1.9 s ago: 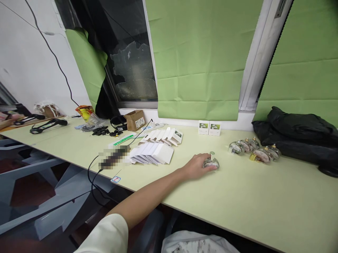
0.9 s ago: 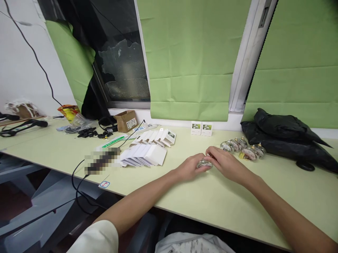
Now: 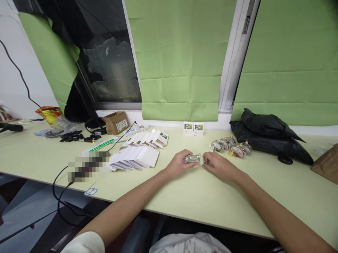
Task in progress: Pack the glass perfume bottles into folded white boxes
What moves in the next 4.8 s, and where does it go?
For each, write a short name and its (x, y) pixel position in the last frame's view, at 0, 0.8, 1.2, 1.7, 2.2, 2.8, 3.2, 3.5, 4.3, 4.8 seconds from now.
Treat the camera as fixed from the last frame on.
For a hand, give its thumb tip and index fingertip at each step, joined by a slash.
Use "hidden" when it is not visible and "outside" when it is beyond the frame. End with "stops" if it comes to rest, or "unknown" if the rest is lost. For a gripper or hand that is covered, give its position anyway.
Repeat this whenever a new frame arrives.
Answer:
round glass perfume bottle: (192, 159) (198, 159) (200, 157) (201, 157) (202, 159) (189, 152) (189, 152) (197, 160) (230, 153) (229, 153)
left hand: (198, 164)/(194, 159) (201, 164)/(194, 162) (204, 161)/(197, 159) (207, 161)/(198, 161) (207, 161)/(199, 162) (193, 150)/(189, 153) (194, 151)/(190, 154) (203, 162)/(195, 163) (195, 155)/(195, 151) (194, 156)/(194, 152)
right hand: (206, 162)/(205, 161) (206, 154)/(209, 159) (208, 150)/(214, 157) (209, 149)/(217, 156) (212, 147)/(220, 155) (212, 160)/(209, 161) (212, 158)/(211, 157) (206, 156)/(205, 155) (231, 147)/(233, 148) (232, 147)/(235, 148)

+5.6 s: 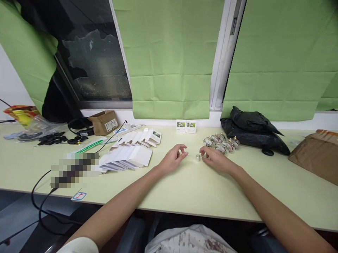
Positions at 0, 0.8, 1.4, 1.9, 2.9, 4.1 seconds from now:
left hand: (187, 152)/(187, 149) (187, 153)/(187, 150) (187, 154)/(187, 151) (188, 155)/(188, 152) (188, 156)/(188, 154) (177, 146)/(176, 144)
right hand: (205, 159)/(201, 155) (199, 157)/(196, 158) (216, 150)/(213, 151) (216, 149)/(216, 150) (220, 151)/(220, 153) (183, 126)/(181, 120)

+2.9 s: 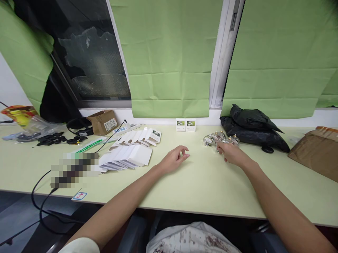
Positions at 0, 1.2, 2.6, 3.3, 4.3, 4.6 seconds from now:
white box with green picture: (181, 125) (179, 125) (188, 152) (186, 149) (186, 149) (187, 152)
left hand: (188, 155)/(188, 152) (176, 144)/(176, 142) (192, 162)/(188, 144) (189, 158)/(184, 142) (189, 158)/(184, 143) (189, 162)/(187, 144)
right hand: (220, 149)/(219, 151) (182, 124)/(181, 119) (192, 148)/(190, 149) (198, 150)/(189, 144) (193, 152)/(190, 146) (194, 151)/(191, 143)

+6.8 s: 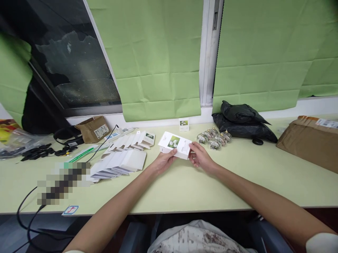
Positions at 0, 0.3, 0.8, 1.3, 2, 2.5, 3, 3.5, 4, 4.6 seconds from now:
white box with green picture: (175, 144) (175, 144) (175, 144) (174, 143) (172, 141) (173, 142) (173, 144) (175, 147) (182, 144) (162, 137)
left hand: (177, 149)/(178, 142) (176, 147)/(178, 141) (174, 144)/(177, 141) (173, 142)/(176, 141) (170, 140)/(172, 138) (171, 141)/(173, 140) (172, 143)/(172, 140) (172, 142)/(173, 142) (179, 148)/(180, 142) (162, 131)/(158, 134)
right hand: (189, 144)/(189, 148) (189, 144)/(188, 147) (191, 145)/(189, 142) (193, 146)/(191, 139) (187, 150)/(185, 148) (188, 150)/(183, 152) (191, 148)/(188, 145) (187, 150)/(186, 151) (191, 144)/(190, 145) (193, 144)/(192, 146)

